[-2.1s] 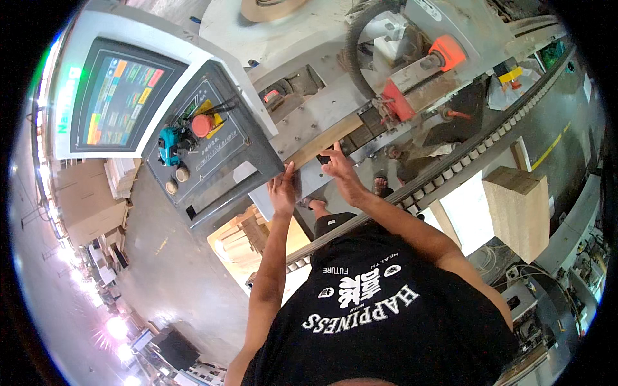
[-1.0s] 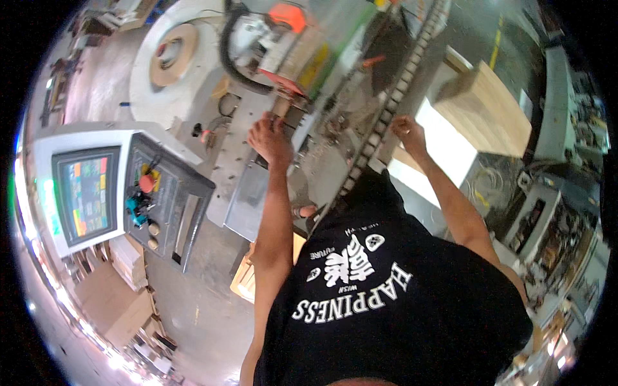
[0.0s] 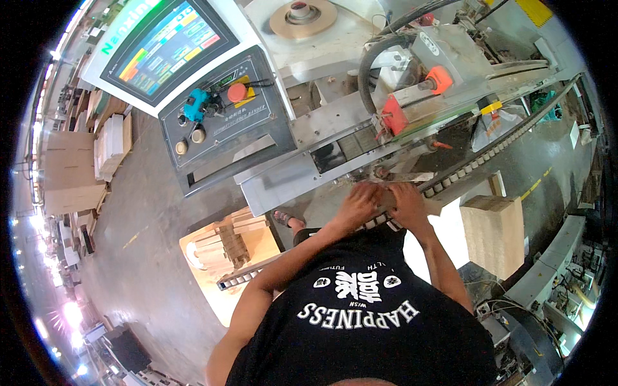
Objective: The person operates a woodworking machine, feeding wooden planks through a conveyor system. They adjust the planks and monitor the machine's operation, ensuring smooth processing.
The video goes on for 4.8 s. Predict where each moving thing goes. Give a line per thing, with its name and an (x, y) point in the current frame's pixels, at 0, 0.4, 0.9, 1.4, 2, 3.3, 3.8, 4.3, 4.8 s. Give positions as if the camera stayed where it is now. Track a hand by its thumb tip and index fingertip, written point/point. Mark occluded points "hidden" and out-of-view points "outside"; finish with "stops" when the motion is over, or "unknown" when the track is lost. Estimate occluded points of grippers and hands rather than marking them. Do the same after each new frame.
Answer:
narrow wooden plank: (398, 201) (327, 165) (322, 147) (329, 143) (356, 135) hidden hidden hidden hidden
small stack of wooden planks: hidden hidden hidden hidden hidden (480, 246) (475, 246) (449, 258) (434, 261)
left hand: (375, 206)/(380, 189) (307, 190)/(301, 175) (296, 172)/(291, 162) (289, 177)/(293, 162) (326, 152)/(333, 139) (452, 221)/(457, 204) (440, 222)/(449, 203) (414, 231)/(419, 221) (397, 236)/(405, 219)
right hand: (390, 207)/(389, 186) (350, 191)/(354, 173) (321, 161)/(325, 149) (322, 168)/(327, 153) (353, 178)/(357, 170) (461, 260)/(469, 260) (451, 263)/(461, 264) (432, 272)/(438, 271) (419, 272)/(424, 272)

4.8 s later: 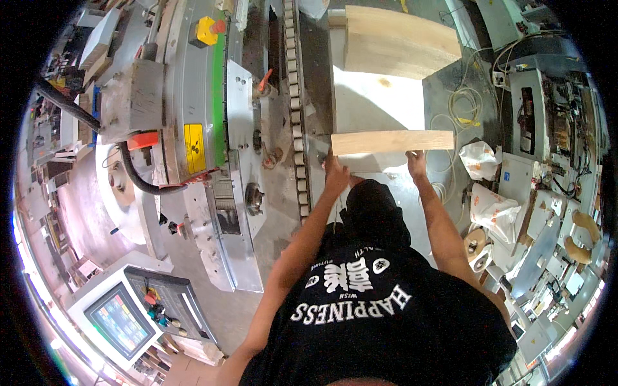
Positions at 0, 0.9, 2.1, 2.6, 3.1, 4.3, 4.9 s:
small stack of wooden planks: (391, 142) (368, 144) stops
narrow wooden plank: hidden (336, 162) (222, 214) (214, 189) hidden hidden hidden
narrow wooden plank: hidden hidden hidden hidden (367, 133) (245, 218) (222, 226)
left hand: (347, 166)/(334, 148) (315, 193)/(301, 176) (241, 248)/(227, 241) (234, 209)/(214, 203) (219, 196)/(209, 195) (258, 236)/(240, 237) (235, 239)/(224, 241)
right hand: (406, 151)/(410, 143) (332, 184)/(327, 174) (227, 231)/(221, 218) (238, 226)/(231, 217) (379, 149)/(362, 108) (273, 236)/(258, 222) (226, 242)/(227, 229)

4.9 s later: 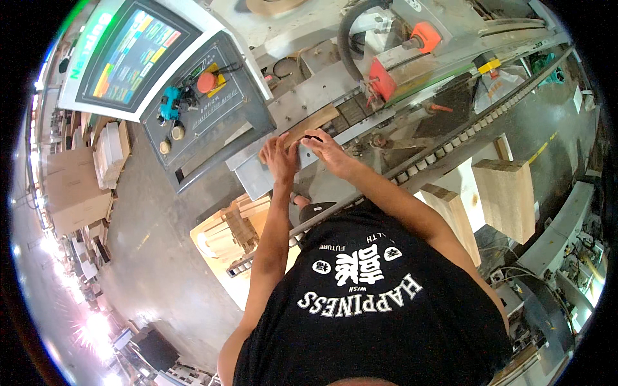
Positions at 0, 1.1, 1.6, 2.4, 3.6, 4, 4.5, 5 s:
narrow wooden plank: (307, 125) (343, 110) hidden hidden hidden hidden hidden hidden
narrow wooden plank: hidden hidden hidden (446, 171) (309, 125) (322, 118) (338, 107) hidden
left hand: (295, 144)/(287, 134) (323, 126)/(324, 113) (330, 116)/(328, 109) (375, 188)/(370, 167) (289, 148)/(283, 138) (290, 151)/(292, 139) (322, 129)/(330, 111) (339, 106)/(332, 97)
right hand: (304, 140)/(304, 133) (341, 148)/(345, 126) (448, 203)/(460, 176) (456, 206)/(466, 182) (320, 132)/(314, 123) (323, 131)/(316, 124) (353, 114)/(352, 105) (451, 218)/(466, 187)

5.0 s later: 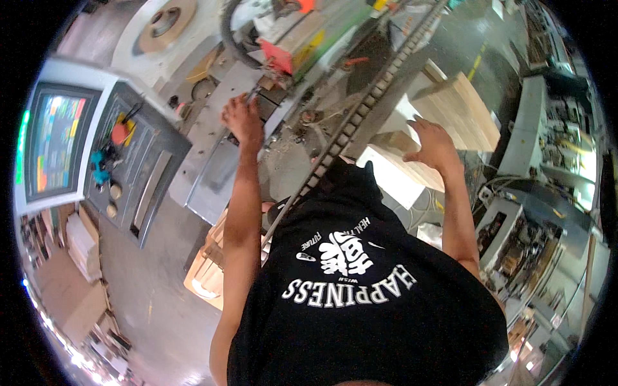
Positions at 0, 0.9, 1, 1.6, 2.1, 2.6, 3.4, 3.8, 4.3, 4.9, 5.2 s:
narrow wooden plank: hidden (290, 143) (259, 153) (237, 127) (239, 128) (253, 105) hidden hidden hidden hidden hidden
narrow wooden plank: hidden hidden hidden hidden hidden hidden (409, 154) (412, 147) (357, 134) (245, 131) (236, 127)
left hand: (257, 99)/(247, 95) (292, 155)/(279, 137) (261, 166)/(245, 155) (235, 149)/(220, 143) (223, 174)/(217, 161) (244, 135)/(242, 123) (264, 126)/(249, 120) (275, 135)/(259, 127) (321, 151)/(315, 123) (240, 151)/(223, 147) (229, 155)/(218, 151)
right hand: (408, 158)/(411, 122) (307, 145)/(296, 131) (284, 147)/(270, 128) (251, 129)/(246, 127) (245, 130)/(240, 124) (279, 97)/(273, 91) (414, 178)/(422, 150) (413, 164)/(420, 148) (331, 142)/(327, 127) (262, 132)/(259, 131) (241, 136)/(239, 131)

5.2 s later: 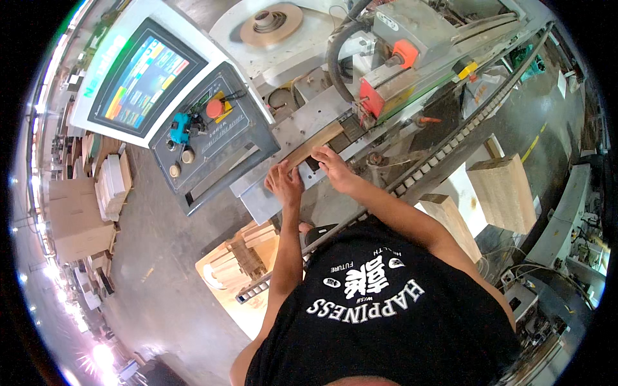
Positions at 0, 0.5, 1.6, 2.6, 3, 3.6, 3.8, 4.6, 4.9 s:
narrow wooden plank: (311, 146) (325, 138) hidden hidden hidden hidden hidden hidden hidden
narrow wooden plank: hidden hidden (451, 215) (309, 168) (309, 149) (313, 146) (325, 137) hidden hidden
left hand: (295, 169)/(287, 161) (296, 169)/(297, 157) (336, 162)/(326, 150) (296, 192)/(283, 179) (292, 172)/(282, 163) (285, 182)/(285, 170) (297, 173)/(299, 160) (334, 135)/(334, 130) (337, 171)/(337, 168)
right hand: (314, 156)/(312, 150) (322, 152)/(322, 141) (446, 236)/(460, 218) (343, 190)/(342, 167) (314, 158)/(314, 145) (316, 161)/(315, 146) (329, 148)/(326, 135) (425, 204)/(436, 173) (449, 239)/(462, 220)

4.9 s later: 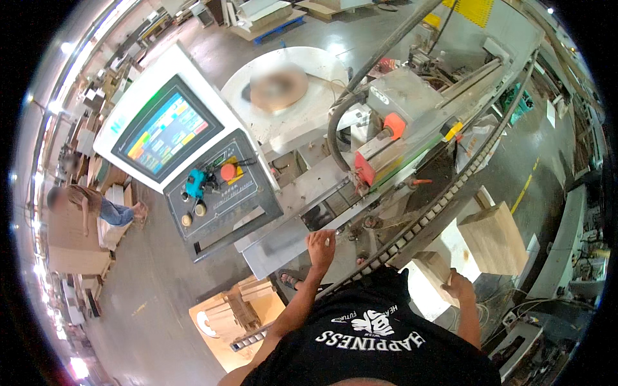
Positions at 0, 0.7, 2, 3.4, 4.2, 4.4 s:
narrow wooden plank: (443, 273) (369, 242) (307, 214) hidden hidden hidden
narrow wooden plank: hidden hidden hidden (442, 276) (364, 238) (326, 236)
left hand: (333, 234)/(333, 231) (355, 256)/(348, 232) (282, 241)/(281, 230) (321, 219)/(314, 211) (359, 248)/(353, 224) (317, 247)/(308, 232)
right hand: (441, 291)/(453, 271) (361, 250)/(358, 230) (319, 217)/(316, 214) (439, 297)/(454, 268) (375, 251)/(377, 235) (340, 242)/(337, 219)

